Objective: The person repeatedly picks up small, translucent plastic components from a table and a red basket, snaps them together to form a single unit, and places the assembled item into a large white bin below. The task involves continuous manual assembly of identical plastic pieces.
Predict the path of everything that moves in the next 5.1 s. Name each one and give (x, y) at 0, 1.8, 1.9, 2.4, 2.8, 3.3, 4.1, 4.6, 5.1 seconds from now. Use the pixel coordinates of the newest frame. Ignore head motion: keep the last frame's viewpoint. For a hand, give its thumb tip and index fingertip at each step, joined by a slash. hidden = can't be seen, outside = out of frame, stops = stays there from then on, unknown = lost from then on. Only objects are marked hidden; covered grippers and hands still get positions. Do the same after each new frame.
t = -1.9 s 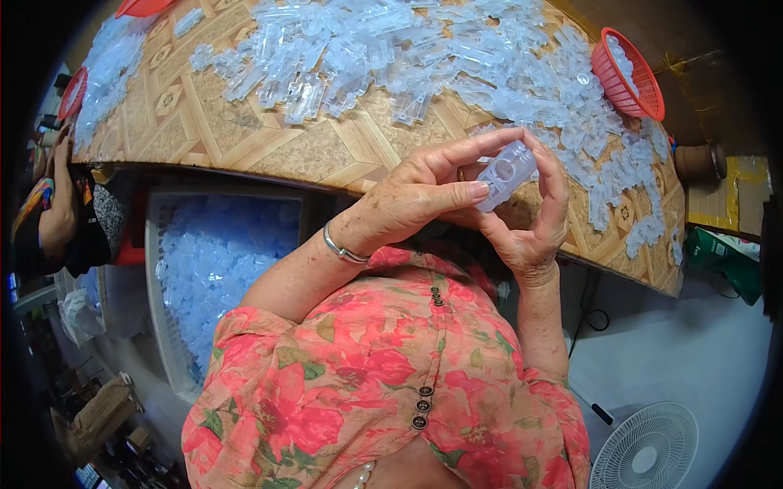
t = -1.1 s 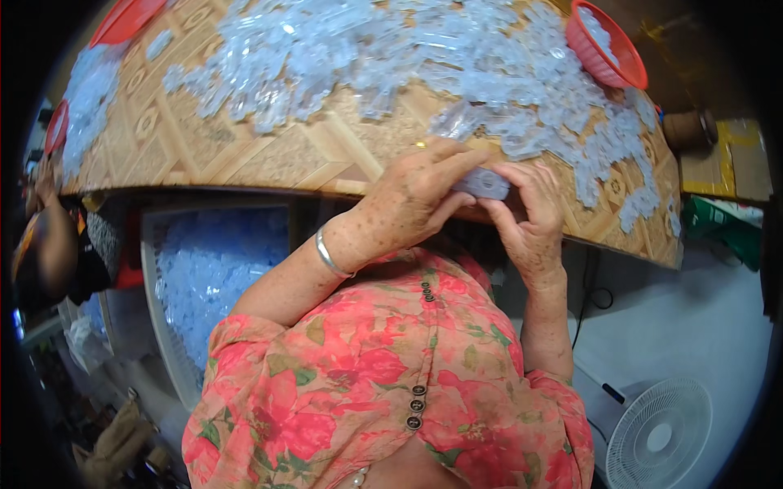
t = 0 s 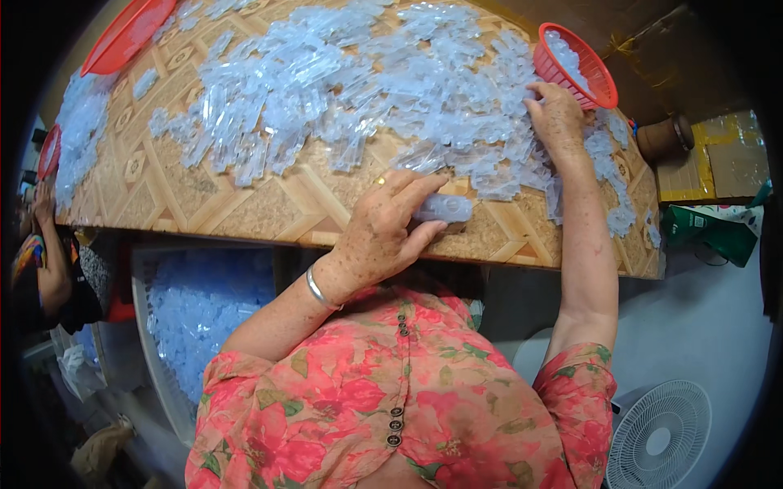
translucent plastic case with round hole: (445, 208) (459, 217) (460, 220) (452, 213) hidden hidden hidden hidden hidden
translucent plastic shell half: hidden hidden hidden (209, 51) (209, 51) (209, 51) (263, 41) (437, 183) (440, 195)
left hand: (435, 224)/(442, 179) (458, 206)/(453, 196) (452, 210)/(453, 199) (434, 210)/(434, 197) (219, 325)/(210, 325) (214, 67)/(204, 56) (262, 52)/(277, 37) (448, 213)/(444, 163) (446, 214)/(452, 193)
right hand: (529, 100)/(528, 86) (464, 198)/(455, 203) (458, 197)/(453, 204) (469, 194)/(464, 182) (465, 206)/(457, 192) (468, 225)/(464, 213) (463, 228)/(460, 212) (458, 214)/(461, 185) (461, 215)/(464, 193)

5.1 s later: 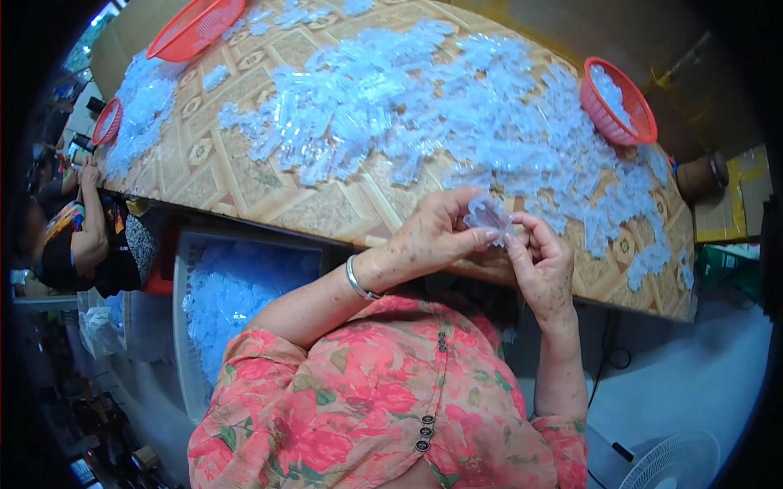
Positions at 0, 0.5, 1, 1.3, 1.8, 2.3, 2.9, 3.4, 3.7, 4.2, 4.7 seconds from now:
translucent plastic shell half: (488, 216) (465, 193) (459, 188) (450, 177) (454, 172) (460, 178) (455, 169) (480, 185) (492, 202) (501, 228) (494, 225)
translucent plastic inner half: hidden (476, 64) (470, 58) (523, 127) (536, 215) (481, 188) (469, 180) (490, 192) (501, 207) (508, 235) (506, 235)
left hand: (492, 235)/(499, 216) (469, 213)/(472, 189) (470, 210)/(466, 184) (460, 195)/(456, 165) (460, 204)/(462, 147) (460, 198)/(466, 151) (451, 186)/(463, 151) (445, 174)/(481, 160) (469, 188)/(499, 172) (489, 232)/(515, 194) (483, 224)/(503, 187)
right hand: (506, 239)/(510, 219) (467, 67)/(466, 47) (464, 62)/(462, 47) (514, 122)/(502, 104) (522, 207)/(513, 194) (497, 203)/(504, 172) (451, 199)/(496, 155) (499, 200)/(523, 167) (479, 224)/(530, 172) (484, 255)/(525, 191) (484, 259)/(524, 194)

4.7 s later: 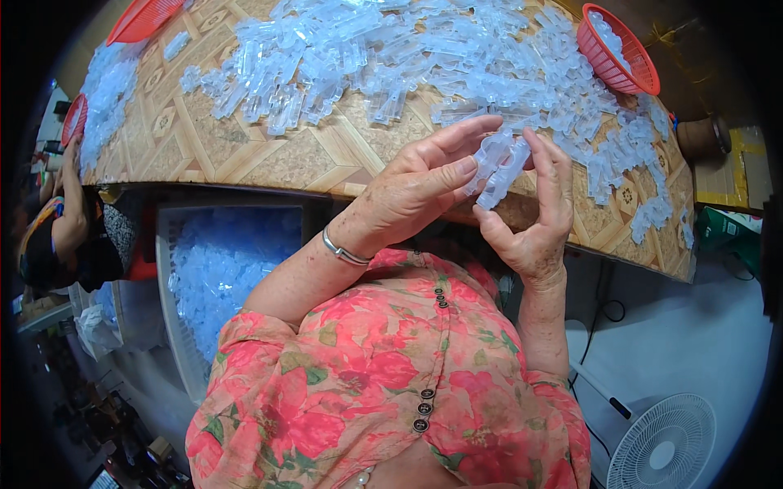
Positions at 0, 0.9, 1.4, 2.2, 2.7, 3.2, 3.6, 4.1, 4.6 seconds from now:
translucent plastic shell half: (492, 163) (497, 171) (497, 166) (486, 178) (487, 173) stops
translucent plastic inner half: (505, 175) (501, 175) (500, 170) (487, 182) (487, 177) stops
left hand: (479, 162)/(498, 123) (489, 183)/(507, 131) (494, 206)/(503, 130) (472, 187)/(492, 153) (473, 183)/(482, 151) (474, 183)/(485, 139) (475, 183)/(485, 140) (474, 183)/(483, 142) (475, 186)/(484, 148)
right hand: (479, 203)/(524, 130) (477, 202)/(522, 137) (463, 198)/(523, 136) (488, 198)/(501, 160) (486, 192)/(496, 160) (559, 88)/(560, 75) (563, 92)/(569, 79) (510, 183)/(518, 160) (496, 174)/(503, 154)

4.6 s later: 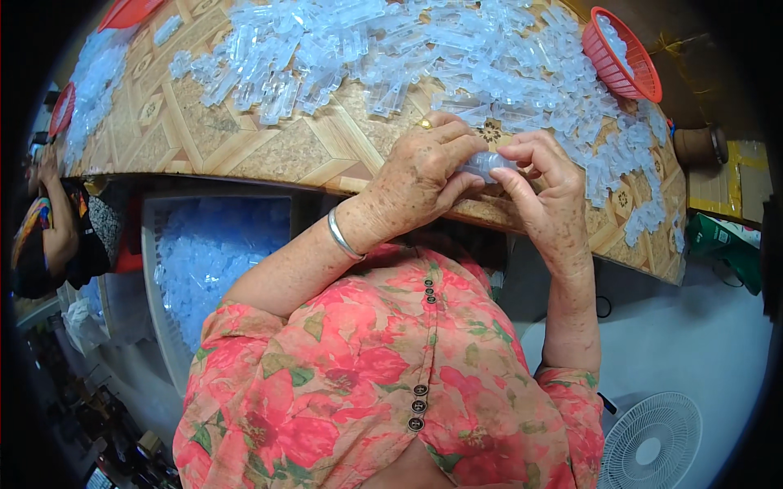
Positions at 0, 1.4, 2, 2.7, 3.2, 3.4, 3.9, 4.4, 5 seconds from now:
translucent plastic shell half: (487, 166) (500, 183) hidden hidden hidden hidden hidden hidden hidden
translucent plastic inner half: (488, 170) (501, 184) hidden hidden hidden hidden hidden hidden hidden
translucent plastic shell half: hidden hidden (213, 91) (210, 88) (211, 100) (289, 89) (411, 108) (403, 108) (437, 114)
translucent plastic inner half: hidden hidden hidden hidden hidden hidden (505, 45) (488, 47) (518, 127)
left hand: (475, 182)/(487, 145) (501, 173)/(493, 166) (237, 254)/(230, 246) (228, 94)/(204, 81) (239, 97)/(217, 80) (319, 93)/(295, 67) (430, 125)/(402, 95) (425, 127)/(394, 94) (450, 129)/(427, 100)
right hand: (498, 172)/(505, 152) (505, 158)/(500, 165) (504, 176)/(497, 160) (513, 183)/(508, 169) (513, 185)/(509, 171) (506, 184)/(503, 170) (488, 50)/(493, 23) (489, 52)/(488, 20) (490, 126)/(515, 87)

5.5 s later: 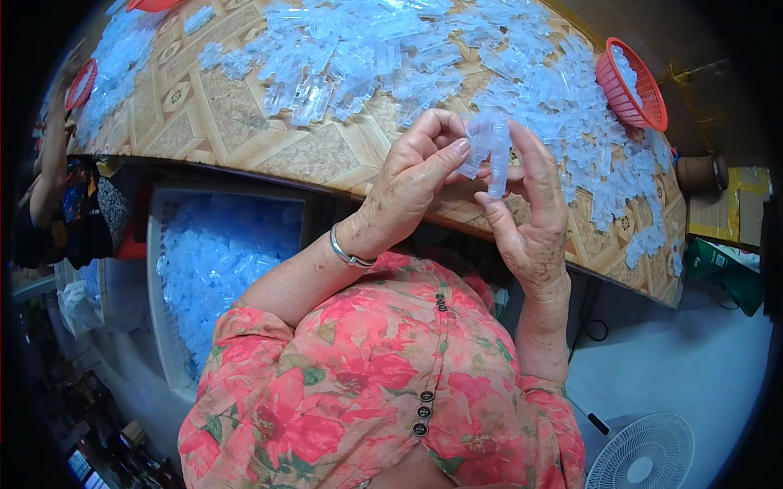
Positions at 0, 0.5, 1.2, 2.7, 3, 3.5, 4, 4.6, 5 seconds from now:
translucent plastic shell half: (477, 144) (488, 152) (503, 162) (494, 193) (490, 185) (489, 175) stops
translucent plastic inner half: (499, 159) (505, 172) (511, 169) (495, 196) (487, 190) (485, 180) stops
small round plastic cap: hidden hidden hidden hidden hidden hidden (601, 114) (518, 212) (519, 187)
left hand: (461, 143)/(468, 130) (481, 168)/(493, 118) (492, 180)/(504, 124) (476, 201)/(505, 167) (472, 196)/(486, 168) (472, 188)/(484, 155) (473, 188)/(486, 147) (475, 189)/(488, 148) (476, 188)/(488, 154)
right hand: (480, 198)/(508, 128) (474, 205)/(520, 134) (471, 203)/(525, 136) (493, 211)/(508, 178) (490, 205)/(502, 179) (552, 161)/(560, 139) (592, 112)/(603, 110) (519, 224)/(531, 205) (512, 198)/(523, 179)

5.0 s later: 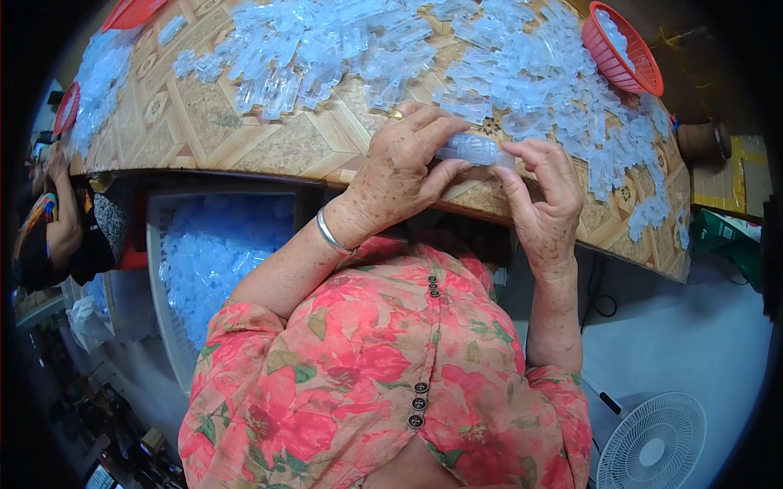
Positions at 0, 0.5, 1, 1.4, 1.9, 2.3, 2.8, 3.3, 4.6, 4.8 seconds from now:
translucent plastic shell half: (470, 149) (468, 147) (481, 142) (480, 152) (481, 157) (278, 242) hidden hidden hidden hidden
translucent plastic inner half: (471, 153) (469, 149) (482, 143) (480, 153) (482, 158) (281, 244) hidden hidden hidden hidden
small round plastic cap: (504, 160) (479, 144) hidden hidden hidden hidden hidden hidden hidden hidden
translucent plastic shell half: (185, 62) (185, 62) (185, 62) (185, 62) (185, 62) (185, 62) (185, 62) (191, 50) (466, 106) (461, 104)
left hand: (459, 165)/(467, 127) (460, 166)/(470, 132) (473, 163)/(466, 133) (474, 155)/(477, 141) (475, 152)/(475, 139) (284, 235)/(276, 227) (195, 85)/(186, 55) (186, 49)/(198, 40) (429, 82)/(476, 90) (424, 82)/(467, 87)
right hand: (499, 172)/(508, 151) (475, 153)/(483, 132) (489, 143)/(483, 139) (487, 136)/(480, 148) (483, 136)/(483, 145) (491, 156)/(487, 138) (493, 164)/(488, 157) (496, 167)/(491, 160) (531, 123)/(561, 95) (505, 112)/(536, 81)

